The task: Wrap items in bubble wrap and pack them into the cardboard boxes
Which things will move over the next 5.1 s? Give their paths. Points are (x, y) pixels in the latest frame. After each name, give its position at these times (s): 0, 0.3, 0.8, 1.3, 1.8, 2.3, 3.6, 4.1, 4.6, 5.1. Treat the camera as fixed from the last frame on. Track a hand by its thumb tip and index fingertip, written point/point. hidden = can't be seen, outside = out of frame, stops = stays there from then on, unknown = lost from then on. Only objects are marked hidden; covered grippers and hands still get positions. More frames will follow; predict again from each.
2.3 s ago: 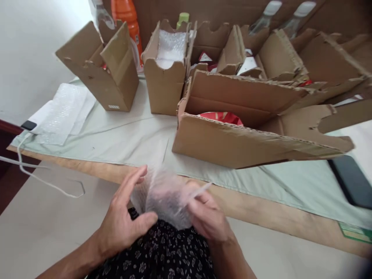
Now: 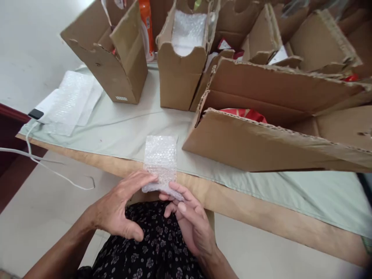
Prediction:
open cardboard box with red and pink snack packets: (110, 53) (110, 53) (110, 53) (110, 53) (110, 53) (110, 53) (110, 53) (114, 55) (109, 58) (94, 40)
bubble wrap sheet: (160, 165) (157, 161) (158, 160) (155, 159) (154, 180) (203, 210) (291, 134) stops
left hand: (151, 229)/(160, 177) (142, 170)/(145, 160) (146, 187)/(148, 174) (140, 165)/(141, 154) (154, 182)/(158, 174) (185, 205)/(197, 187) (165, 148)/(166, 135) (152, 65)/(144, 60) (149, 63)/(146, 65) (181, 131)/(173, 112)
right hand: (179, 202)/(169, 185) (171, 198)/(180, 170) (163, 180)/(156, 180) (160, 176)/(154, 169) (168, 196)/(172, 174) (226, 209)/(224, 212) unknown

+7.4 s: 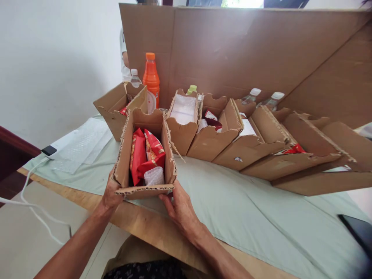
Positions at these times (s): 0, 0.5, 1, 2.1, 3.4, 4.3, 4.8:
open cardboard box with red snack bags: (146, 157) (138, 147) (144, 129) (151, 117) stops
open cardboard box with red and pink snack packets: (119, 109) (119, 109) (119, 109) (119, 109) (128, 158) (258, 185) (258, 185)
bubble wrap sheet: (154, 177) (146, 165) hidden hidden hidden hidden hidden
right hand: (165, 194)/(163, 171) (158, 185)/(160, 168) (162, 186)/(158, 170) (163, 184)/(157, 179) (145, 204)/(159, 172) unknown

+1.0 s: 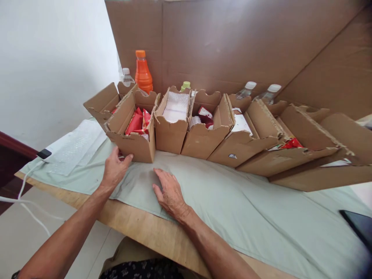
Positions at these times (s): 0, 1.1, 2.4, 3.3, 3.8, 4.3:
open cardboard box with red snack bags: (134, 129) (141, 117) stops
open cardboard box with red and pink snack packets: (106, 103) (106, 103) (115, 159) (247, 181) stops
bubble wrap sheet: (74, 147) (74, 147) (74, 147) (76, 142) (77, 143) (84, 144)
left hand: (132, 153)/(127, 149) (105, 120)/(104, 109) (79, 157)/(97, 145) (77, 152)/(75, 149) (75, 152)/(70, 149) (83, 173)/(85, 172)
right hand: (155, 185)/(152, 170) (157, 183)/(151, 178) (133, 204)/(149, 171) unknown

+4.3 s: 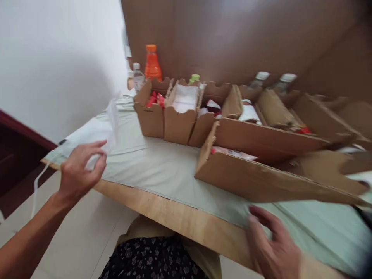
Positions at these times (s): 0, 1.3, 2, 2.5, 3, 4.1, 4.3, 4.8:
open cardboard box with red and pink snack packets: (264, 167) (236, 154) (231, 149) stops
bubble wrap sheet: (106, 132) (214, 213) (200, 208) (204, 220) (167, 201) (162, 175) (161, 173) (160, 181)
left hand: (106, 157)/(107, 155) (195, 179)/(189, 161) (166, 185)/(166, 176) (165, 187)/(168, 179) (158, 157)/(162, 153) (151, 192)/(154, 177) (151, 191)/(154, 175) (148, 199)/(153, 192)
right hand: (243, 214)/(243, 207) (243, 183)/(244, 180) (239, 211)/(238, 201) (250, 226)/(246, 221) (189, 240)/(186, 212) (174, 204)/(170, 190) (168, 206)/(161, 198) (173, 198)/(168, 191)

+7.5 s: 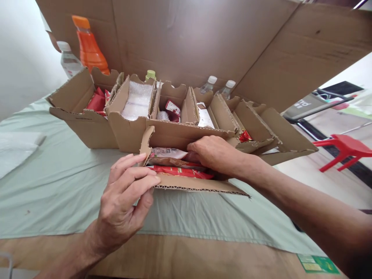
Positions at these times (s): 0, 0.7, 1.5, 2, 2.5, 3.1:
open cardboard box with red and pink snack packets: (186, 161) (182, 162) (155, 189) (87, 183) (8, 176) (33, 131)
bubble wrap sheet: hidden (199, 159) (180, 184) (116, 182) (62, 181) (63, 137)
left hand: (146, 182)/(162, 183) (152, 188)/(138, 157) (109, 225)/(102, 192) unknown
right hand: (194, 153)/(194, 158) (207, 190)/(210, 170) (180, 232)/(183, 226) (119, 244)/(118, 209) (77, 205)/(69, 170) (84, 183)/(87, 156)

